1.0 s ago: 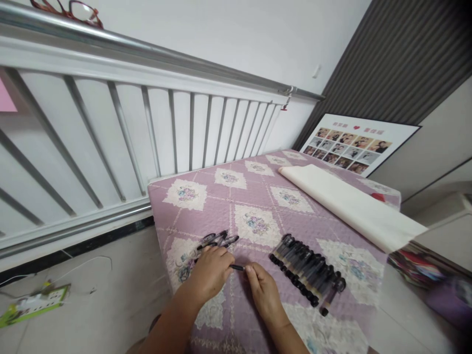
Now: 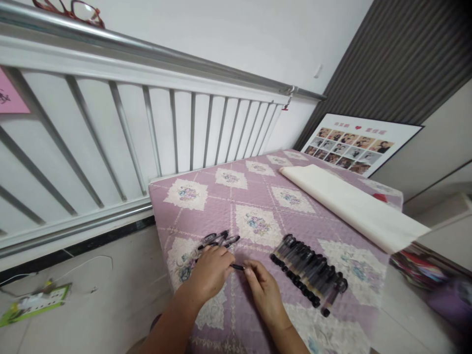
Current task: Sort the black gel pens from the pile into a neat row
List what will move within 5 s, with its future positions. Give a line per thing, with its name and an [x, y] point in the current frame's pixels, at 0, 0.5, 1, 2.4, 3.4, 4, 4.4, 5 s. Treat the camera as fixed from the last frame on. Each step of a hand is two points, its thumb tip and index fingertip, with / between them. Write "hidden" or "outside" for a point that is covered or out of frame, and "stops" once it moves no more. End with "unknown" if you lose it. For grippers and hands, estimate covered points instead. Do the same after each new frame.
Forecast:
black gel pen: [234, 265] [234, 266] [236, 264] [210, 235] [213, 241] [235, 265] [236, 267] [240, 275]
clear pen cap with black clip: hidden hidden hidden [212, 277] [222, 279] [268, 279] [263, 277] [253, 282]
left hand: [232, 266]/[232, 267] [232, 266]/[232, 268] [229, 262]/[231, 265] [207, 237]/[210, 236] [213, 242]/[218, 240] [228, 264]/[235, 265] [229, 265]/[236, 267] [236, 274]/[241, 277]
right hand: [245, 268]/[243, 267] [244, 269]/[242, 265] [250, 265]/[250, 278] [236, 269]/[233, 270] [223, 283]/[220, 280] [275, 280]/[273, 275] [270, 282]/[268, 275] [258, 286]/[254, 280]

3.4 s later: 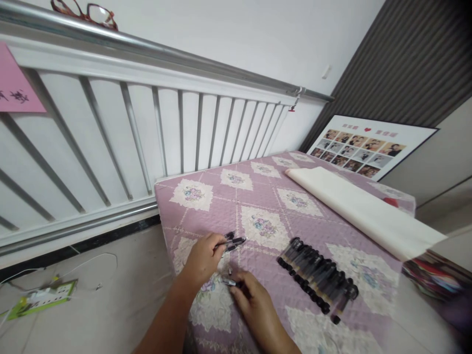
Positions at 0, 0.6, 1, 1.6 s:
black gel pen: [221, 243] [244, 268] [245, 270] [248, 278]
clear pen cap with black clip: [229, 282] [277, 284] [272, 282] [261, 286]
left hand: [221, 244]/[226, 242] [236, 266]/[243, 268] [237, 268]/[244, 270] [244, 278]/[249, 280]
right hand: [231, 286]/[227, 282] [285, 286]/[282, 280] [280, 287]/[276, 280] [267, 291]/[263, 284]

